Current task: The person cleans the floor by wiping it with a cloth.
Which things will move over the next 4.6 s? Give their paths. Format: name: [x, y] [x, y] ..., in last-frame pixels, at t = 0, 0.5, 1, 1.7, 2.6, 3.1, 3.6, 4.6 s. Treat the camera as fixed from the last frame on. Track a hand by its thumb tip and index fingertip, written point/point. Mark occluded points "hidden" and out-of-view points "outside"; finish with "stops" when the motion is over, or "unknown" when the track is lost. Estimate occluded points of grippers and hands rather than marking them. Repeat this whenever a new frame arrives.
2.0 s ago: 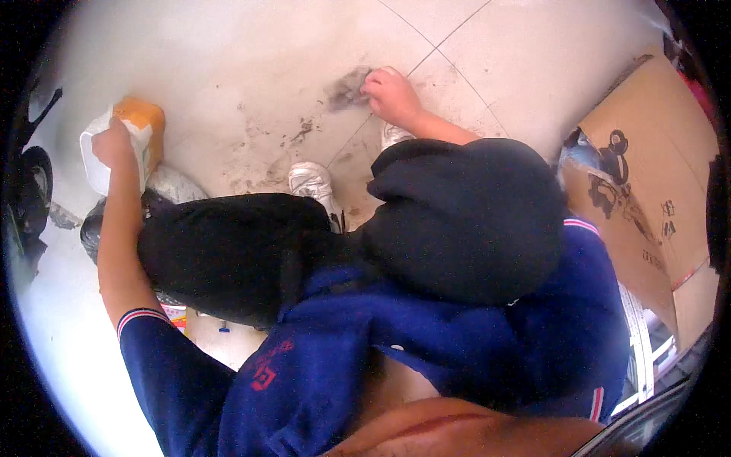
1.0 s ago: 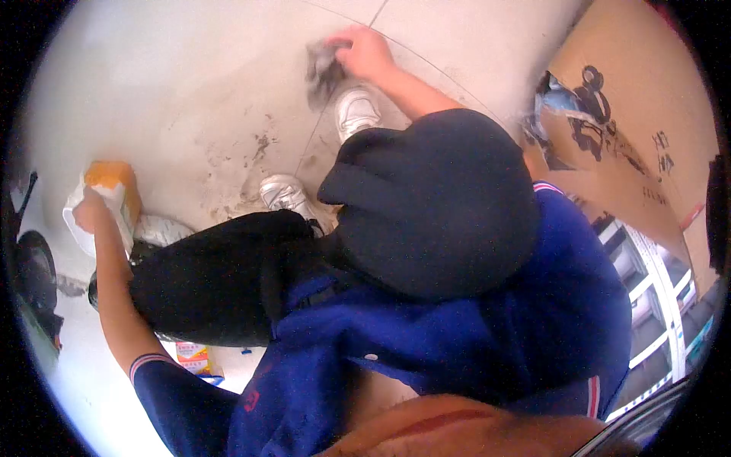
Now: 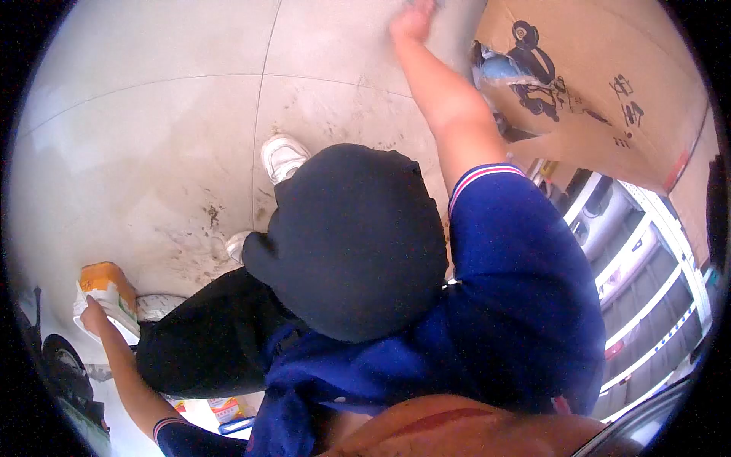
gray cleaning cloth: [427, 5] [458, 10] outside [348, 72] outside [459, 16] [357, 26] [164, 272]
left hand: [88, 293]/[90, 314] [89, 291]/[91, 314] [88, 292]/[92, 313] [85, 290]/[90, 311] [92, 294]/[88, 315] [89, 293]/[92, 311] [93, 296]/[89, 298] [132, 336]/[106, 335]
right hand: [405, 9]/[421, 0] [434, 7]/[442, 2] [428, 1]/outside [359, 109]/[351, 93] outside [437, 18]/[442, 15] [340, 59]/[345, 44] [190, 279]/[171, 263]

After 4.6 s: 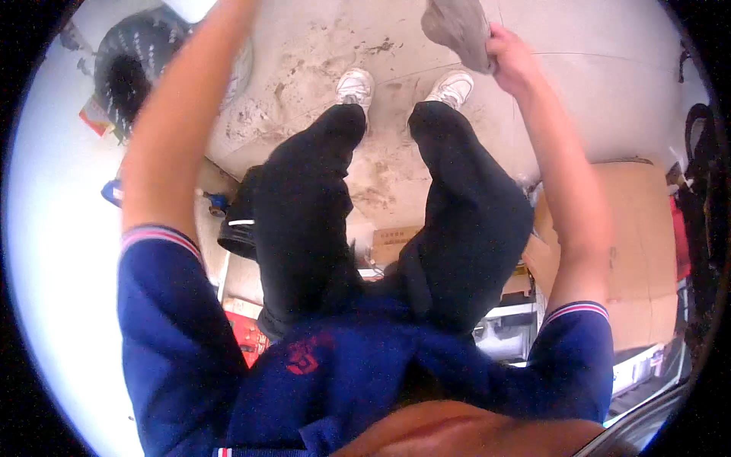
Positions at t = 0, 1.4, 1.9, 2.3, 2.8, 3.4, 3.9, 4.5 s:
gray cleaning cloth: [459, 30] [391, 30] [340, 39] outside [275, 95] outside [268, 126] [391, 71]
left hand: outside [334, 183]/[342, 170] [269, 169]/[275, 163] [280, 166]/[288, 160] [276, 160]/[287, 154] [241, 188]/[246, 182] [225, 180]/[233, 173] [357, 221]/[359, 214]
right hand: [479, 54]/[464, 34] [383, 54]/[385, 48] [351, 18]/[349, 13] outside [285, 86]/[277, 79] outside [269, 126]/[270, 115] [396, 83]/[397, 67]

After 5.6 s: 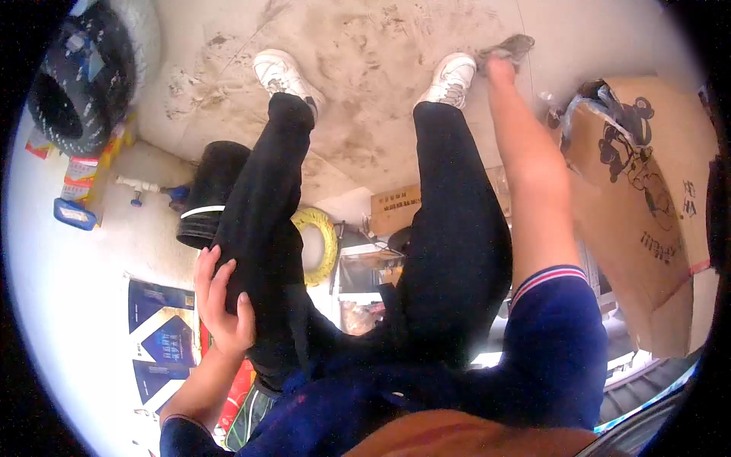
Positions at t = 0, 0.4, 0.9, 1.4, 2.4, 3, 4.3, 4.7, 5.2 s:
gray cleaning cloth: [508, 50] outside outside outside [350, 48] [402, 91] [348, 16] [459, 85] [465, 80]
left hand: [242, 294]/[231, 265] [256, 288]/[240, 260] [241, 293]/[230, 262] [231, 290]/[219, 260] unknown
right hand: [496, 57]/[499, 59] outside outside [282, 17]/[288, 8] unknown

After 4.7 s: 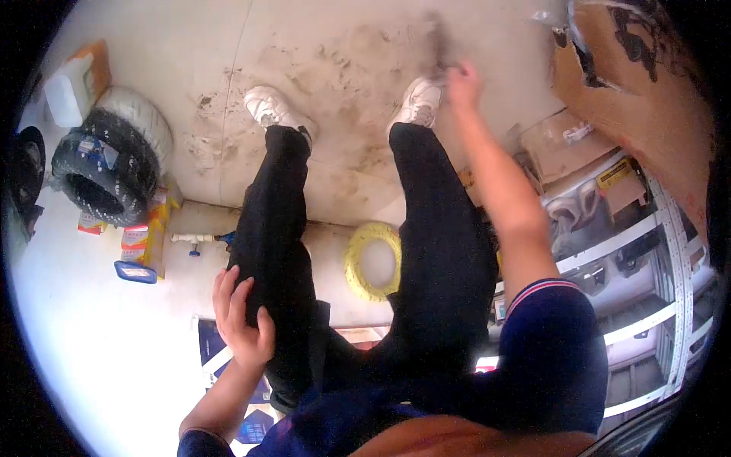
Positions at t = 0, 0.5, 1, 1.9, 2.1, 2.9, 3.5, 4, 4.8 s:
gray cleaning cloth: [436, 43] [444, 36] [350, 47] [235, 83] [254, 98] [417, 135] [482, 112] [344, 81] [465, 104]
left hand: [260, 311]/[249, 282] [253, 304]/[241, 278] [256, 310]/[246, 284] [236, 310]/[226, 285] [242, 315]/[233, 292] [320, 324]/[314, 314] [397, 246]/[394, 234] [388, 253]/[387, 237] [358, 251]/[353, 236]
right hand: [446, 70]/[449, 61] [414, 45]/[419, 40] [383, 51]/[390, 41] [239, 88]/[238, 86] [272, 88]/[269, 80] [450, 144]/[441, 135] [475, 120]/[479, 114] [340, 88]/[349, 81] [448, 106]/[458, 105]

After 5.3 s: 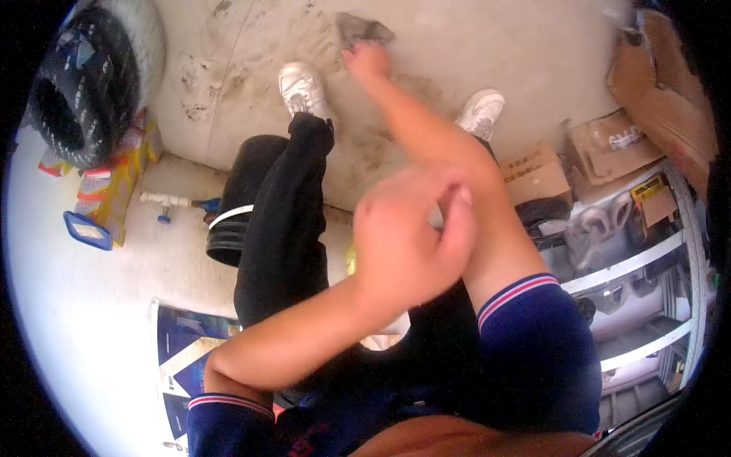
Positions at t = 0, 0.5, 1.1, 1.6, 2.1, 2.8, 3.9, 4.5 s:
gray cleaning cloth: [362, 32] [512, 36] [242, 70] outside outside outside outside outside
left hand: [459, 195]/[460, 186] [367, 217]/[370, 209] [144, 201]/[151, 196] [127, 170]/[129, 165] [117, 213]/[119, 209] [123, 197]/[124, 191] [120, 200]/[120, 195] [115, 189]/[115, 183]
right hand: [348, 53]/[359, 51] [505, 27]/[523, 22] [246, 68]/[252, 51] outside outside outside outside outside

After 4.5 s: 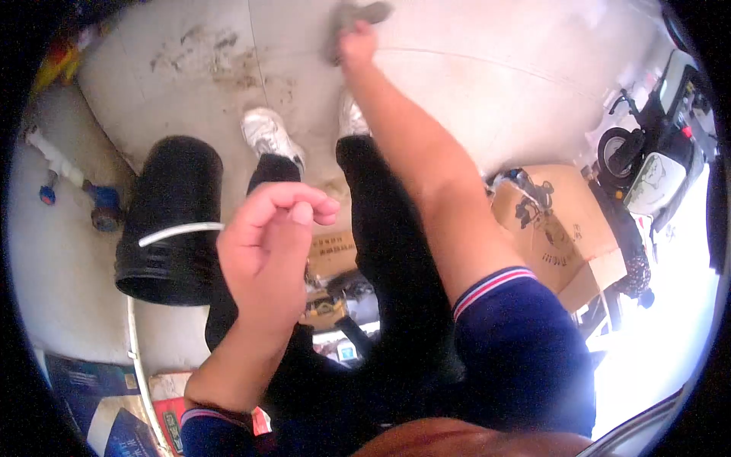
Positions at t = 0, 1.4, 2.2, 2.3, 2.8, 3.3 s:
gray cleaning cloth: [352, 25] [249, 52] [448, 86] [454, 64] [247, 41] [353, 192]
left hand: [297, 205]/[317, 202] [348, 172]/[365, 172] [355, 177]/[364, 195] [363, 169]/[373, 190] [347, 185]/[372, 194] [326, 282]/[335, 279]
right hand: [345, 31]/[349, 27] [267, 46]/[267, 37] [453, 80]/[454, 74] [448, 60]/[452, 54] [249, 69]/[243, 55] [368, 196]/[348, 161]

